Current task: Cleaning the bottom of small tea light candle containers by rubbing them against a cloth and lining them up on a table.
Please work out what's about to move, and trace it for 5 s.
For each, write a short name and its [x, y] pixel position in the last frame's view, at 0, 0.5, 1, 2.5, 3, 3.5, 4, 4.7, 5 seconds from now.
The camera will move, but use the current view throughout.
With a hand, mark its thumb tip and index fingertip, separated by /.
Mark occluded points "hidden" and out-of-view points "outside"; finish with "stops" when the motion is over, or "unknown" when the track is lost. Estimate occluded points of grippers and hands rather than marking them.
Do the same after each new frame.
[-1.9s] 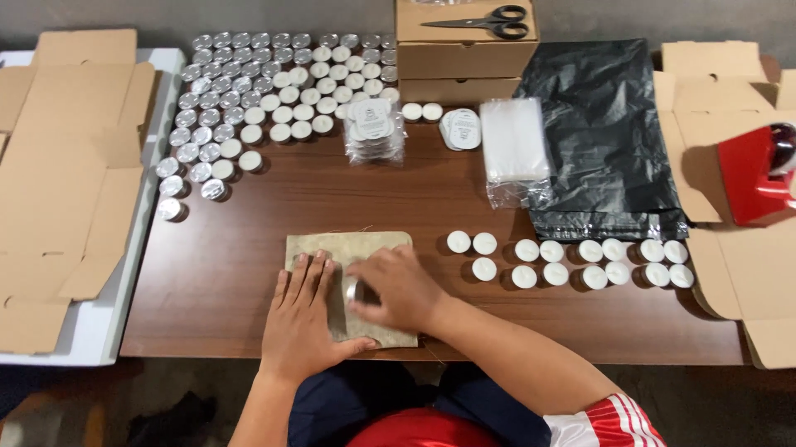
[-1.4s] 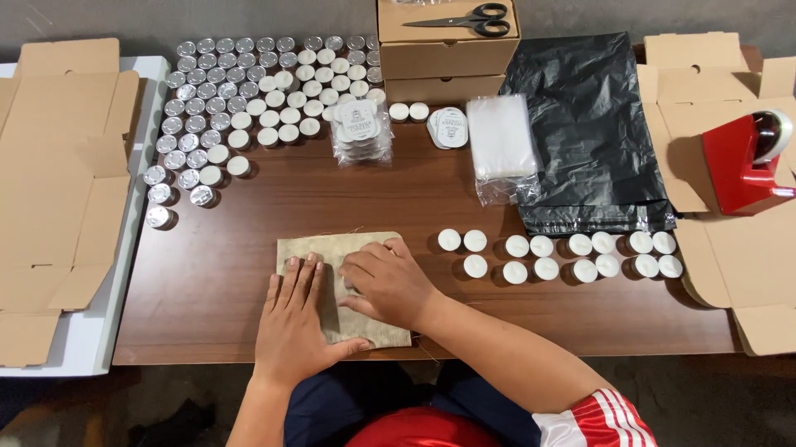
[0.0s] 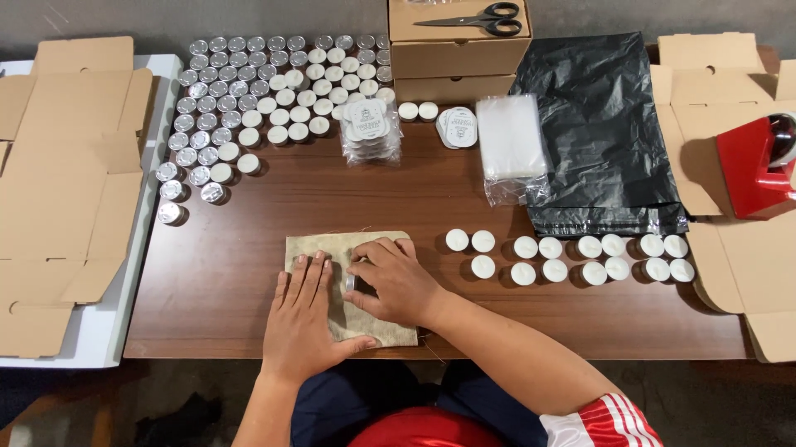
white tea light candle: [352, 283] [349, 275] [350, 274] [449, 274] [439, 244] [430, 216] [421, 192] stops
white tea light candle: [456, 240] [456, 240] [456, 240] [454, 240] [439, 199] [420, 166] stops
white tea light candle: [483, 241] [483, 241] [483, 241] [482, 242] [464, 200] [448, 166] stops
white tea light candle: [298, 132] [298, 132] [298, 132] [298, 132] [298, 132] [298, 132] [298, 132] [306, 170] [309, 185]
right hand: [346, 296]/[351, 276] [347, 291]/[346, 266] [346, 282]/[344, 270] [428, 297]/[445, 245] [407, 257]/[428, 200] [392, 218]/[412, 164] [321, 219]/[317, 206] [300, 180]/[298, 159] [315, 189]/[315, 185]

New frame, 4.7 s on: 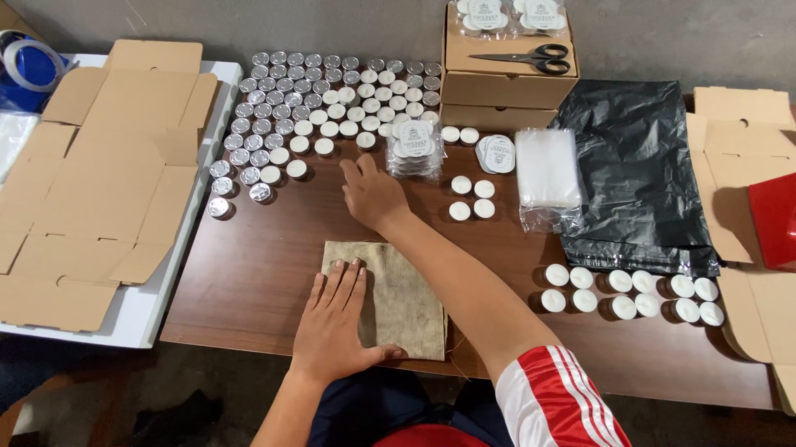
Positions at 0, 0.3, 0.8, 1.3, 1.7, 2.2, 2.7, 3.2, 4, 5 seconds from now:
white tea light candle: [352, 179] [353, 193] [395, 285] [392, 293] [390, 285] [398, 287] [407, 264] [386, 314] [388, 308] [401, 289]
left hand: [403, 354]/[361, 269] [403, 353]/[362, 270] [404, 353]/[365, 267] [406, 354]/[366, 267] [404, 352]/[366, 268] [406, 353]/[367, 267] [406, 345]/[366, 267] [389, 336]/[367, 266] [404, 342]/[368, 265] [405, 343]/[368, 266]
right hand: [346, 188]/[346, 167] [359, 198]/[359, 194] [393, 293]/[388, 262] [394, 306]/[383, 289] [392, 294]/[384, 272] [399, 302]/[404, 290] [400, 276]/[403, 254] [383, 331]/[378, 306] [394, 317]/[372, 303] [389, 313]/[385, 274]

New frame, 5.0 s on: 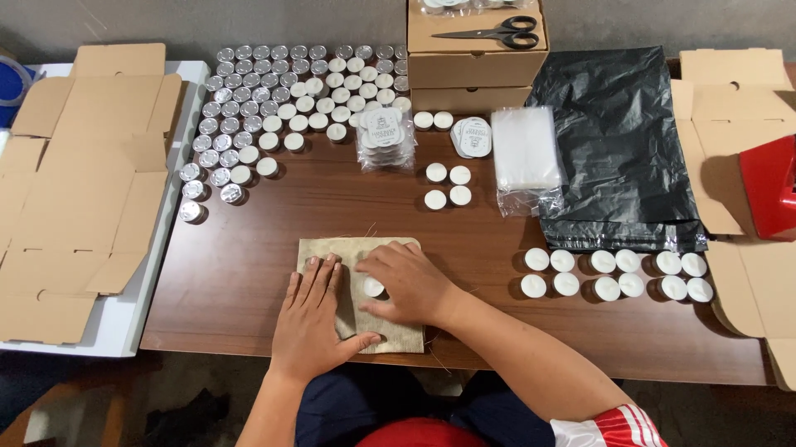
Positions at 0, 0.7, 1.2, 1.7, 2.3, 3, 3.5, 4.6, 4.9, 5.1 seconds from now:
white tea light candle: [373, 286] [376, 278] [377, 277] [366, 274] [367, 263] [367, 259] [367, 260] [477, 229] stops
right hand: [362, 310]/[357, 271] [365, 300]/[358, 257] [376, 290]/[364, 273] [363, 294]/[361, 265] [362, 268]/[365, 257] [364, 260]/[362, 254] [357, 273]/[365, 229] [468, 244]/[477, 225] [434, 220]/[444, 199] [387, 267]/[385, 252]

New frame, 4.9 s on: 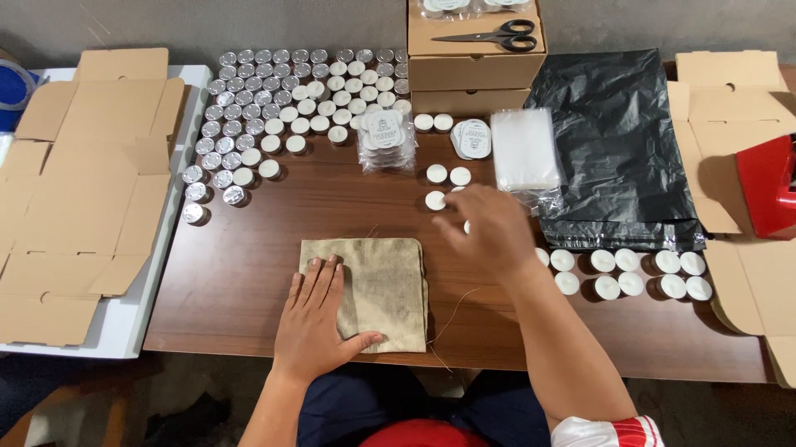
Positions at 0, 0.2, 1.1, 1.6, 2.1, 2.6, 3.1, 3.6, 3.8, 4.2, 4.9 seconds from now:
white tea light candle: [269, 169] [269, 169] [288, 193] [367, 279] [365, 294] [389, 247] [376, 274] [368, 303] [391, 247] [370, 274] [374, 270]
left hand: [383, 339]/[340, 265] [377, 337]/[339, 261] [297, 205]/[288, 188] [377, 316]/[346, 252] [380, 328]/[346, 254] [388, 332]/[345, 255] [390, 346]/[344, 254] [390, 339]/[345, 253] [390, 345]/[346, 254] stops
right hand: [435, 219]/[444, 199] [389, 267]/[387, 252] [378, 280]/[379, 260] [374, 285]/[374, 261] [365, 308]/[363, 287] [388, 259]/[393, 241] [377, 290]/[379, 265] [368, 316]/[367, 297] [387, 256]/[389, 237] [377, 287]/[363, 262] [370, 284]/[373, 264]

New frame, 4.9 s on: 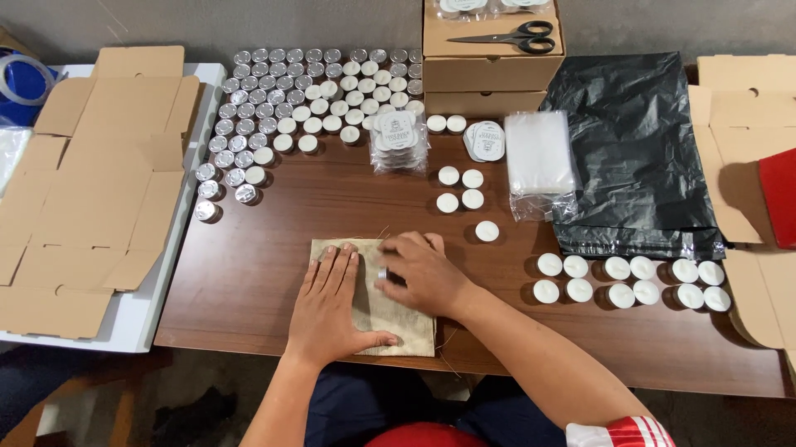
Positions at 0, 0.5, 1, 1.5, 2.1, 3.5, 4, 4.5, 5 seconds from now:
white tea light candle: [383, 273] [383, 272] [384, 262] [384, 260] [383, 260] [388, 263] [387, 253] [419, 245] [454, 232]
right hand: [378, 287]/[382, 266] [374, 285]/[384, 267] [379, 278]/[386, 255] [374, 277]/[384, 251] [373, 277]/[381, 250] [379, 273]/[391, 260] [382, 267]/[388, 243] [415, 257]/[413, 236] [449, 246]/[451, 225]

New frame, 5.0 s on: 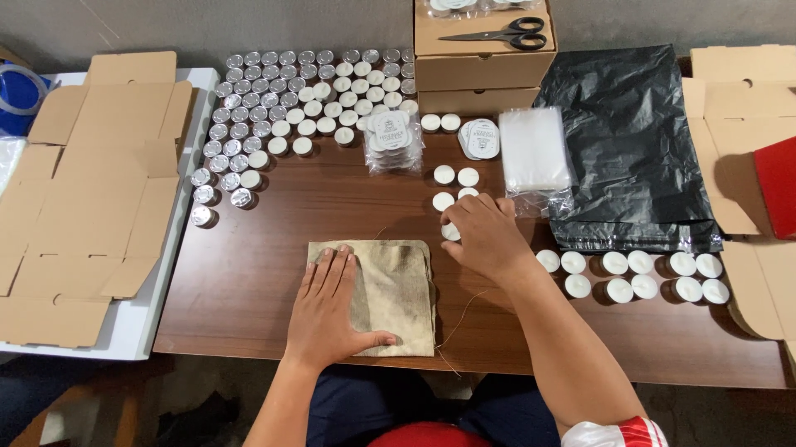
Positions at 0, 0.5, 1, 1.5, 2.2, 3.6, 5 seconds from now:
white tea light candle: [250, 179] [250, 179] [282, 189] [323, 216] [377, 274] [362, 317] [371, 296]
left hand: [399, 347]/[353, 258] [305, 250]/[303, 236] [313, 211]/[287, 191] [335, 225]/[329, 197] [383, 321]/[343, 258] [390, 359]/[339, 257] [390, 361]/[341, 256]
right hand: [447, 245]/[449, 224] [382, 281]/[384, 265] [380, 280]/[383, 264] [382, 280]/[383, 265] [375, 289]/[375, 264] [363, 331]/[355, 315] [370, 311]/[360, 291]

